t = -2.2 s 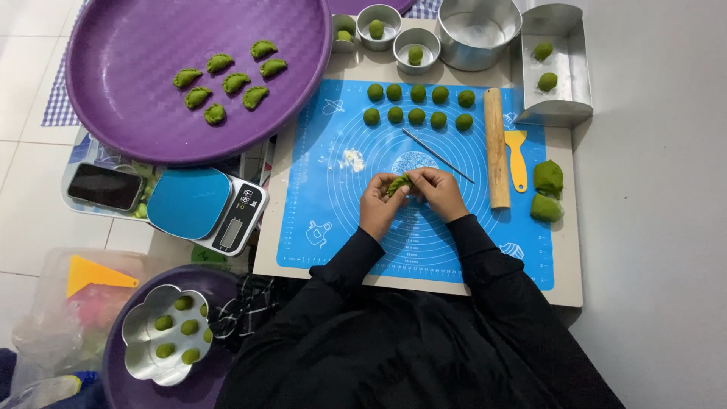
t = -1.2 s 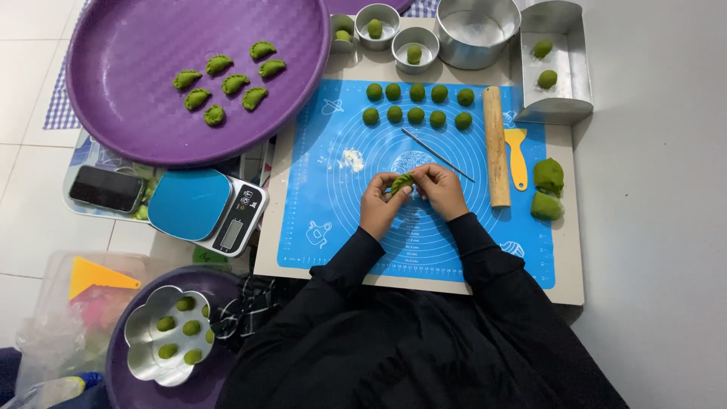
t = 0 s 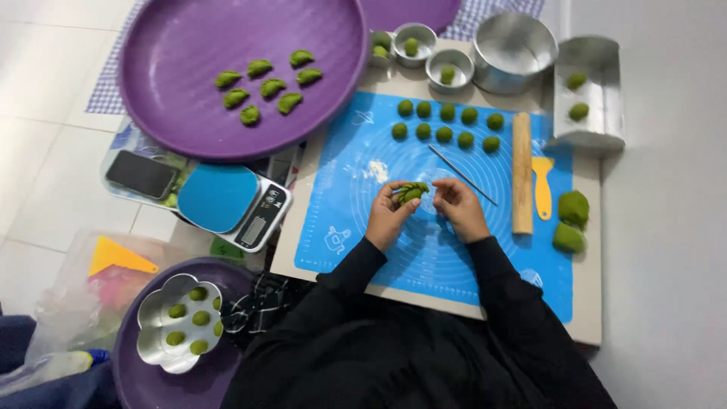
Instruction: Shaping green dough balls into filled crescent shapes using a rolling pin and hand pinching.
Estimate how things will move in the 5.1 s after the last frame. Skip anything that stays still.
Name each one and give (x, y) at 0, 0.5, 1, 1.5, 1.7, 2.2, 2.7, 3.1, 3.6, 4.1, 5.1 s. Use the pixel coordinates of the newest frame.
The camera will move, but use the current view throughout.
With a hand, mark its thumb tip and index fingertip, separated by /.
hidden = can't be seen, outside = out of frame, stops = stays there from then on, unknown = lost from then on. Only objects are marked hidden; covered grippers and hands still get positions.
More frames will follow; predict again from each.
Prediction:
crimped green crescent dumpling: (411, 191) (290, 59) (289, 40) stops
green dough ball: (399, 131) (399, 131) (399, 131) (399, 131) (399, 131) (399, 131) (405, 121) (407, 122) (392, 208) (405, 204) (420, 208)
left hand: (419, 201)/(409, 184) (292, 64)/(279, 49) (288, 44)/(281, 32) (315, 61)/(311, 46) (376, 164)/(372, 139) (332, 202)/(328, 189) (332, 211)/(331, 199) (335, 206)/(336, 198) (397, 219)/(393, 208) (407, 218)/(404, 200) (423, 220)/(416, 212)
right hand: (429, 201)/(433, 183) (436, 196)/(435, 188) (427, 201)/(426, 192) (422, 190)/(419, 192) (419, 190)/(420, 194) (401, 139)/(399, 122) (407, 126)/(403, 117) (407, 127)/(406, 115) (402, 222)/(392, 197) (416, 202)/(412, 192) (426, 191)/(431, 204)

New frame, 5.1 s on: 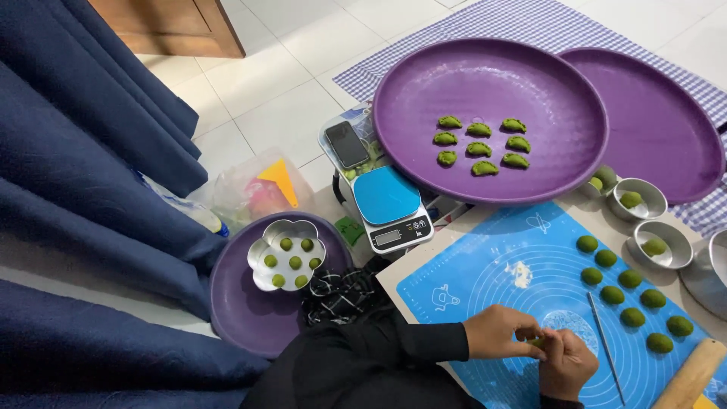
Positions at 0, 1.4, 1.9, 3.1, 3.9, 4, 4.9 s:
green dough ball: (536, 342) (554, 348) (545, 347) (557, 360) (561, 381) (564, 385) (560, 380)
left hand: (538, 357)/(533, 343) (543, 351)/(551, 345) (537, 351)/(538, 346) (541, 362)/(549, 360) (556, 374)/(555, 367) (562, 387)/(561, 352) (533, 362)/(540, 368)
right hand: (550, 331)/(547, 346) (600, 342)/(559, 340) (572, 329)/(558, 345) (587, 351)/(566, 350) (583, 381)/(570, 379) (572, 380)/(570, 386) (586, 408)/(575, 371)

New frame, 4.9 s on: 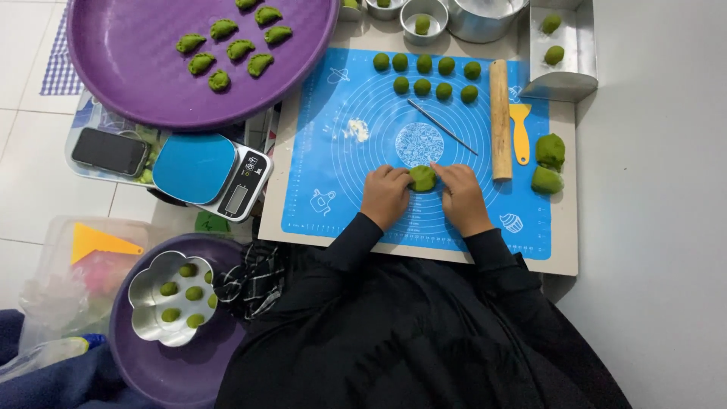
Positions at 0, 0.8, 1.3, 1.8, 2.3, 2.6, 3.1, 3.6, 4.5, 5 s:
wooden rolling pin: (500, 119) (500, 119) (500, 119) (500, 119) (500, 119) (500, 119) (500, 119) (494, 110) (418, 166) (415, 169)
left hand: (404, 183)/(410, 182) (363, 169)/(354, 145) (330, 166)/(318, 147) (331, 164)/(320, 145) (333, 163)/(322, 144) (334, 162)/(327, 144) (335, 164)/(326, 146) (375, 169)/(374, 151) (392, 143)/(391, 123) (393, 157)/(384, 134)
right hand: (450, 180)/(428, 164) (417, 172)/(422, 154) (344, 162)/(357, 128) (409, 204)/(411, 167) (398, 198)/(412, 159) (403, 198)/(419, 160) (403, 198)/(420, 161) (474, 143)/(487, 152) (435, 175)/(433, 152) (430, 167)/(439, 137)

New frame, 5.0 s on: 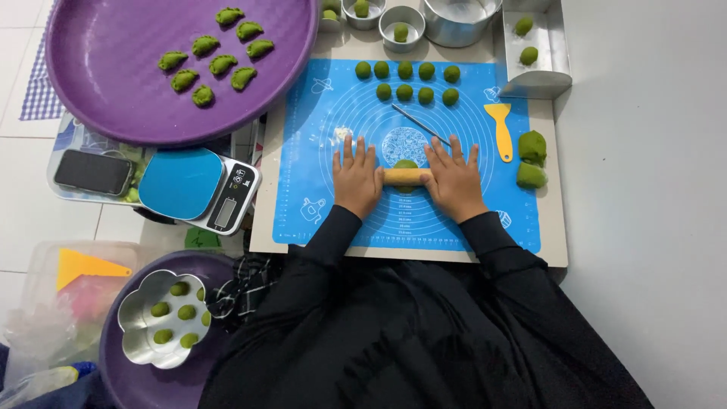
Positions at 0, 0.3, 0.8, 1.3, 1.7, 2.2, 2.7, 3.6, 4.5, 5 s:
green dough ball: (404, 175) (404, 175) (404, 175) (410, 172) (405, 155) (409, 150) (410, 166) (411, 166) (408, 150) (414, 180)
wooden rolling pin: (404, 177) (407, 188) (408, 193) (406, 170) (401, 157) (404, 150) (403, 165) (404, 167) (404, 148) (411, 179)
left hand: (382, 167)/(372, 145) (382, 197)/(375, 166) (389, 216)/(377, 179) (391, 158)/(374, 135) (390, 135)/(371, 112) (397, 124)/(370, 99) (406, 174)/(373, 128) (405, 178)/(378, 135) (401, 143)/(374, 104) (407, 215)/(384, 167)
right hand: (419, 175)/(425, 145) (419, 198)/(429, 163) (421, 217)/(437, 179) (421, 155)/(430, 133) (415, 131)/(427, 105) (415, 118)/(431, 90) (416, 162)/(432, 124) (419, 159)/(432, 132) (416, 132)/(433, 97) (426, 198)/(439, 162)

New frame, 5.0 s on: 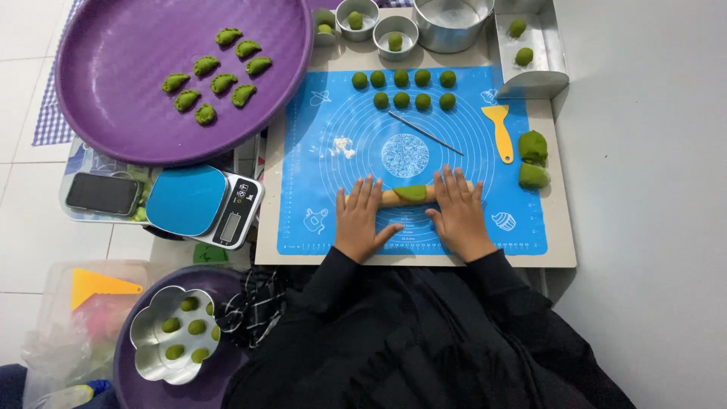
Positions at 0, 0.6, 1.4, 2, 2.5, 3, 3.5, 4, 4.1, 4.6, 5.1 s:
wooden rolling pin: (406, 195) (409, 205) (481, 159) (483, 130) (476, 129) stops
yellow handled dough scraper: (501, 132) (501, 132) (501, 132) (501, 132) (501, 132) (501, 132) (499, 119) (575, 129) (566, 132) (550, 144) (551, 136)
left hand: (405, 229)/(380, 182) (408, 203)/(416, 192) (412, 183)/(419, 168) (425, 218)/(415, 179) (426, 214)/(415, 178) (425, 214)/(415, 179) (427, 218)/(419, 186) stops
right hand: (425, 210)/(435, 174) (432, 216)/(435, 179) (466, 206)/(492, 192) (480, 172)/(494, 141) (487, 155)/(488, 152) (496, 120)/(506, 129) (492, 134)/(509, 142) (573, 117)/(581, 124) (561, 122)/(569, 130) (554, 139)/(555, 143) (555, 122)/(570, 124)

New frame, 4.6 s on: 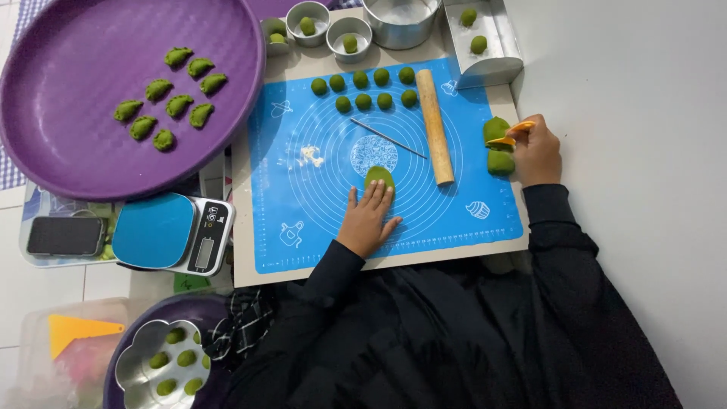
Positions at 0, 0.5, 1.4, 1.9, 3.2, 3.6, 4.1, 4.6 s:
yellow handled dough scraper: (510, 134) (512, 125) (516, 105) (487, 114) stops
small piece of green filling: (500, 147) (494, 145) (491, 147) (484, 141) (369, 201) (366, 195) (363, 199) (370, 196)
left hand: (401, 218)/(392, 188) (401, 217)/(391, 187) (402, 218)/(395, 184) (399, 215)/(398, 211) (366, 198)/(370, 198) (363, 198)/(369, 194) stops
right hand: (517, 127)/(517, 131) (516, 110)/(531, 109) (520, 101)/(547, 83) (482, 147)/(483, 142) (372, 188)/(372, 188) (365, 191)/(364, 183) (363, 195)/(358, 191) (363, 196)/(357, 185)

